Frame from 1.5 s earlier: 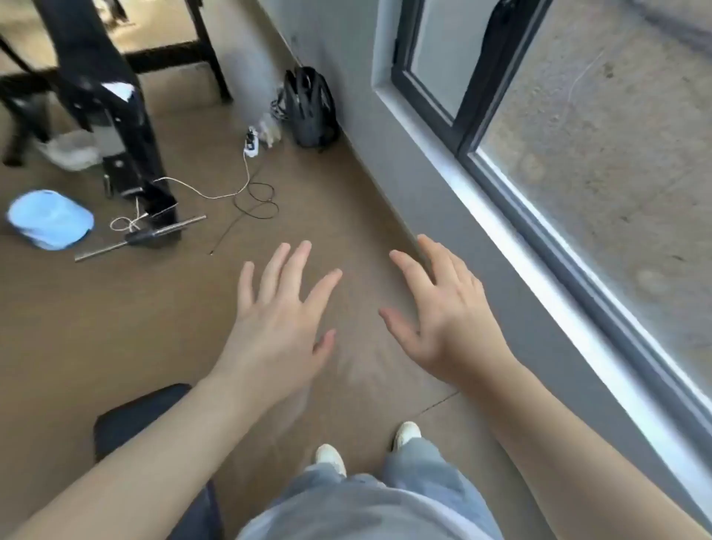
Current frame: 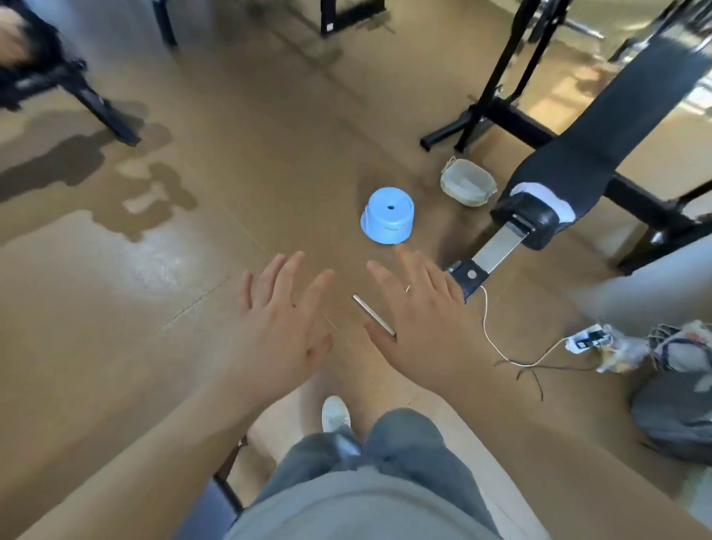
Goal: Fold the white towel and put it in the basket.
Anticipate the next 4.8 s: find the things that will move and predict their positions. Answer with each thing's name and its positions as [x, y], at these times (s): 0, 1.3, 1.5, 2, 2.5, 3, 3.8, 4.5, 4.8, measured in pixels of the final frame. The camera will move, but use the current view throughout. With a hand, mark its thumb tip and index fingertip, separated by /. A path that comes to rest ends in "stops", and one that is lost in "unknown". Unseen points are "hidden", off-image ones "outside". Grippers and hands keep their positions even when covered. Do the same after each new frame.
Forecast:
left hand: [326, 334]/[321, 273] outside outside outside outside outside [540, 68]/[561, 58] [517, 127]/[535, 117] [515, 129]/[536, 117]
right hand: [370, 318]/[379, 265] [349, 4]/outside outside outside outside outside [553, 63]/[577, 59] [529, 119]/[548, 112] [527, 118]/[547, 109]

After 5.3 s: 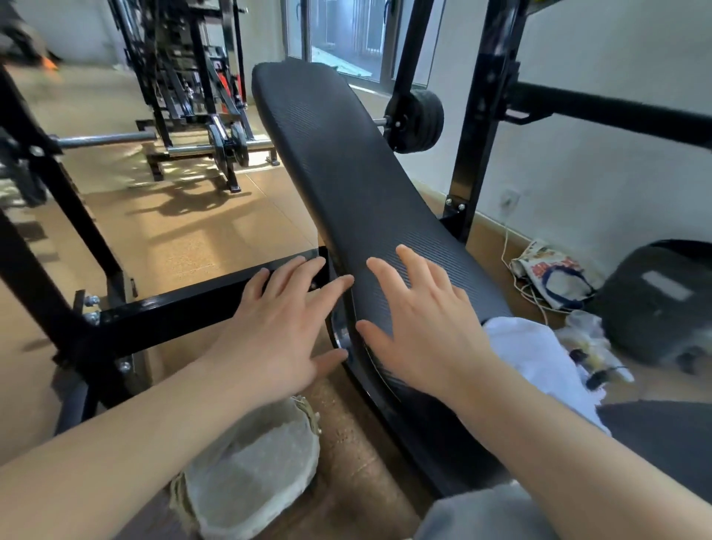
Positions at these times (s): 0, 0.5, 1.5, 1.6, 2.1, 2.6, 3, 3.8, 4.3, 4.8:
white towel: [540, 362] [540, 362] [498, 380] [498, 378] [476, 395] [467, 386] [471, 339] [496, 347] [466, 362] [480, 350]
grey towel: [556, 453] [556, 453] [556, 453] [556, 453] [466, 461] [463, 453] [506, 428] [501, 456] [495, 463] [530, 451]
left hand: [347, 349]/[346, 272] [381, 379]/[378, 274] [496, 406]/[498, 336] [494, 410]/[499, 343] [474, 341]/[480, 345] [469, 362]/[461, 371] [455, 303]/[473, 289] [518, 322]/[508, 319] [485, 340]/[524, 325] [516, 344]/[477, 311]
right hand: [358, 319]/[374, 257] [412, 359]/[434, 278] [522, 403]/[491, 363] [527, 388]/[500, 371] [507, 325]/[510, 332] [531, 356]/[518, 351] [532, 354]/[513, 333] [566, 314]/[545, 278] [480, 362]/[491, 354] [551, 342]/[531, 307]

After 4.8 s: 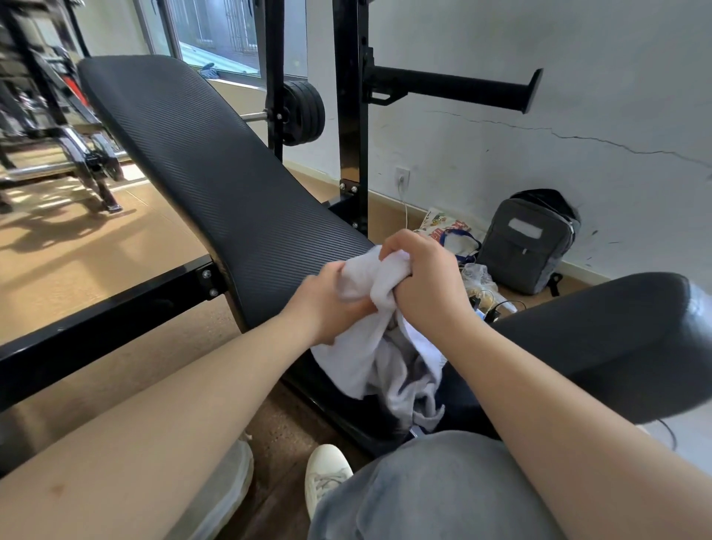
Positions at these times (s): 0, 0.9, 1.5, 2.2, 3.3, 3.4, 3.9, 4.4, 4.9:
white towel: [367, 312] [359, 291] [379, 278] [352, 291] [299, 253] [306, 260] [313, 262] [315, 264] [304, 256]
grey towel: [409, 384] [399, 362] [400, 364] [390, 402] [376, 373] stops
left hand: [380, 295]/[352, 275] [327, 279]/[305, 279] [365, 276]/[353, 249] [324, 250]/[333, 242] [300, 286]/[285, 237] [305, 291]/[290, 247] [343, 347]/[341, 298] [349, 350]/[341, 316] [330, 298]/[313, 291]
right hand: [403, 285]/[381, 259] [398, 304]/[394, 264] [404, 221]/[378, 206] [350, 293]/[345, 255] [317, 257]/[315, 228] [323, 271]/[323, 241] [335, 286]/[338, 253] [351, 277]/[354, 255] [344, 278]/[345, 248]

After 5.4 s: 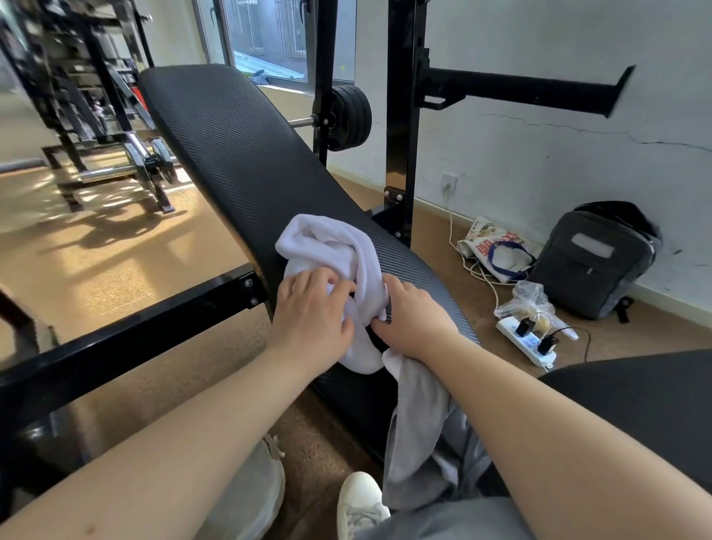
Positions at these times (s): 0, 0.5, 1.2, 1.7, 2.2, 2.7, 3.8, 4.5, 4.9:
white towel: [337, 273] [344, 277] [355, 298] [346, 311] [342, 300] [343, 342] [286, 242] [287, 208] [287, 211]
left hand: [341, 321]/[343, 292] [377, 346]/[368, 310] [342, 264]/[347, 262] [322, 238]/[327, 243] [250, 198]/[258, 200] [226, 198]/[239, 202] [202, 183]/[181, 144] [178, 149]/[163, 117] [201, 162]/[197, 135]
right hand: [377, 317]/[382, 290] [397, 308]/[402, 292] [409, 275]/[400, 266] [441, 273]/[429, 268] [463, 246]/[443, 243] [474, 221]/[460, 208] [309, 174]/[326, 130] [283, 145]/[299, 112] [291, 145]/[285, 129]

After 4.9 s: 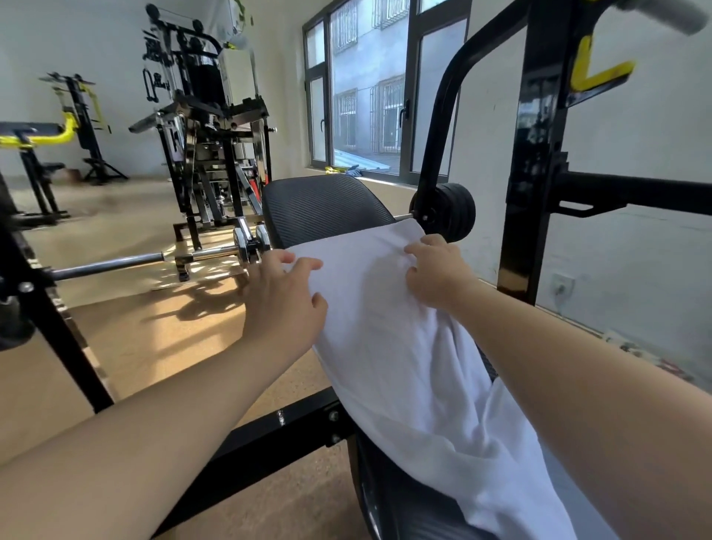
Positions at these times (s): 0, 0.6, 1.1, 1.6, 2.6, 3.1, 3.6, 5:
white towel: [412, 362] [421, 361] [458, 389] [483, 418] [466, 435] [500, 490] [529, 528] [431, 377]
left hand: [313, 290]/[313, 259] [434, 376]/[450, 367] [543, 491]/[497, 377] [495, 460]/[503, 480] outside outside outside [316, 309]/[316, 313]
right hand: [414, 267]/[407, 245] [485, 329]/[473, 309] [538, 416]/[539, 405] [575, 509]/[543, 495] [665, 444]/[663, 429] outside outside [525, 266]/[511, 263]

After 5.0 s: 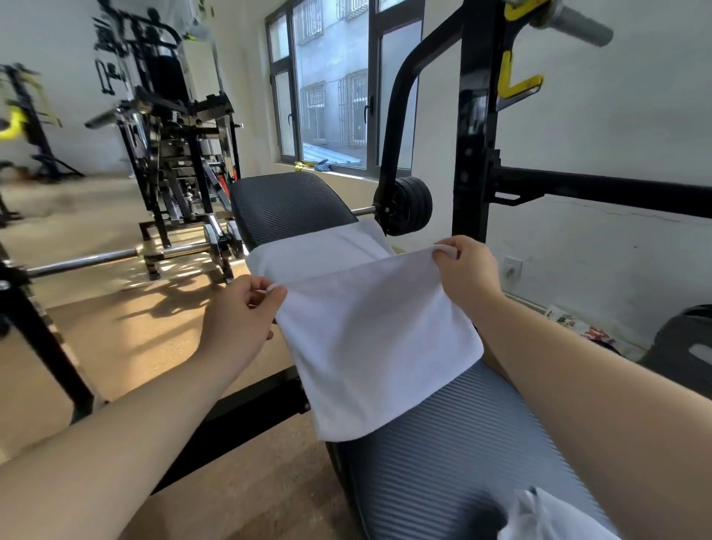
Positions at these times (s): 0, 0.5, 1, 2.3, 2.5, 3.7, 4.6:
white towel: [367, 328] [344, 305] [348, 317] [263, 328] [225, 365] [147, 522] outside
left hand: [278, 283]/[277, 286] [242, 237]/[244, 243] [258, 255]/[261, 259] [96, 232]/[99, 233] [23, 276]/[25, 280] outside/[6, 499] [123, 505]/[124, 515]
right hand: [443, 244]/[434, 242] [389, 211]/[393, 227] [367, 233]/[363, 239] [360, 194]/[356, 197] [335, 216]/[330, 217] [257, 404]/[256, 390] [213, 481]/[208, 487]

